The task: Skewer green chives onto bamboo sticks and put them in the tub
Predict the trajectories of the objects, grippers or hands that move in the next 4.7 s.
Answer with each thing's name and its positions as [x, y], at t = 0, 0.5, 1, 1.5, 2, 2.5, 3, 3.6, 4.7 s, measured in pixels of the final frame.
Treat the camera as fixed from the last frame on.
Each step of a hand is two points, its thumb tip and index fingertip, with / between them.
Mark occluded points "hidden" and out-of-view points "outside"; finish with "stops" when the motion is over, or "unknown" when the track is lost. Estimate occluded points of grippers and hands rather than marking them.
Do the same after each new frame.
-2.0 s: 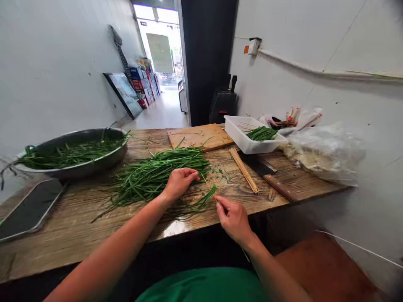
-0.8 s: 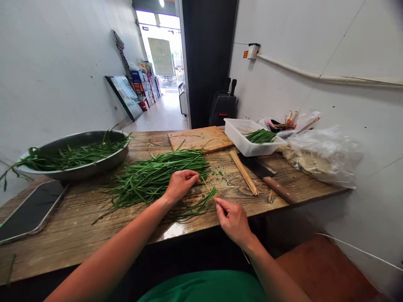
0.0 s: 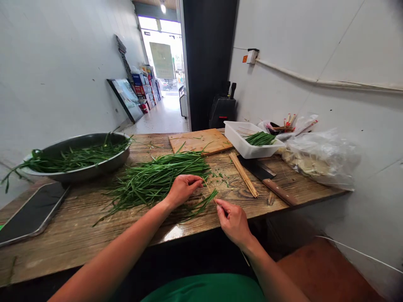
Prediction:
left hand: [202, 182]/[205, 183] [196, 182]/[197, 180] [193, 182]/[195, 183] [196, 178]/[198, 176] [199, 180]/[201, 178] [198, 179]/[201, 179] [203, 184]/[206, 184] [196, 182]/[194, 184] [199, 177]/[201, 177]

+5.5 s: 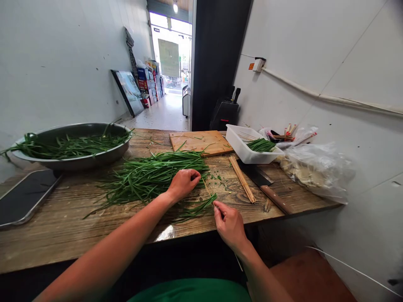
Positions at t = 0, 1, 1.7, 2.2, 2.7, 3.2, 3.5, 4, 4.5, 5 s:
left hand: [200, 178]/[201, 180] [197, 184]/[195, 184] [197, 180]/[197, 181] [197, 176]/[198, 177] [198, 177]/[200, 178] [206, 190]/[208, 191] [197, 179]/[197, 179] [195, 182]/[195, 185] [198, 181]/[200, 179] [198, 178]/[200, 178]

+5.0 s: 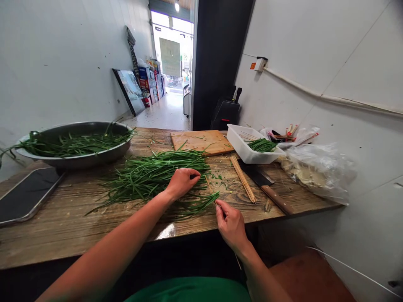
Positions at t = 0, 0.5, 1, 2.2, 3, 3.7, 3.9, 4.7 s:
left hand: [199, 177]/[201, 177] [201, 177]/[202, 178] [200, 176]/[202, 177] [210, 190]/[212, 190] [198, 184]/[196, 185] [198, 180]/[203, 178] [201, 180]/[202, 180] [199, 175]/[200, 176]

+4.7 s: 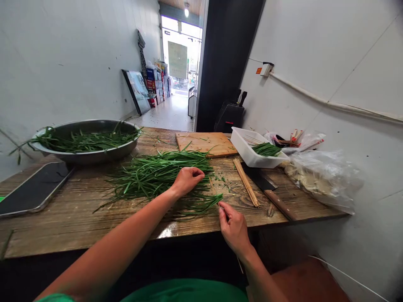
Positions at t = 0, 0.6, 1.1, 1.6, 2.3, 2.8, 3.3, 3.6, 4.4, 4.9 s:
left hand: [204, 176]/[204, 177] [204, 177]/[205, 178] [204, 177]/[206, 178] [211, 187]/[212, 189] [199, 185]/[198, 186] [197, 183]/[197, 185] [199, 184]/[196, 188] [199, 183]/[198, 185] [203, 177]/[204, 179] [203, 178]/[205, 179]

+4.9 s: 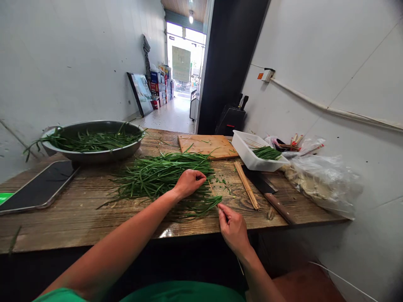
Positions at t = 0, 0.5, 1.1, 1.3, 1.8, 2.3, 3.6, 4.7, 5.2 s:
left hand: [205, 179]/[207, 181] [205, 180]/[207, 182] [203, 187]/[202, 187] [201, 189]/[201, 189] [203, 179]/[205, 180] [205, 178]/[206, 181] [201, 186]/[200, 186] [206, 178]/[206, 180] [206, 179]/[206, 181]

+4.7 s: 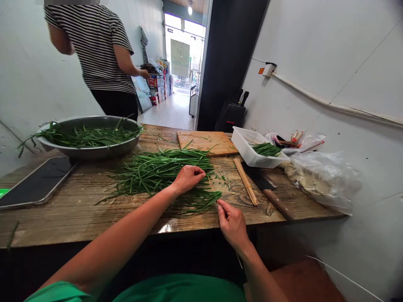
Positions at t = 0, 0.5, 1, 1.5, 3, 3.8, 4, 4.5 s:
left hand: [205, 174]/[205, 177] [205, 175]/[205, 177] [204, 175]/[205, 177] [204, 175]/[205, 178] [204, 176]/[206, 176] [205, 177]/[208, 178] [212, 193]/[215, 193] [200, 184]/[199, 184]

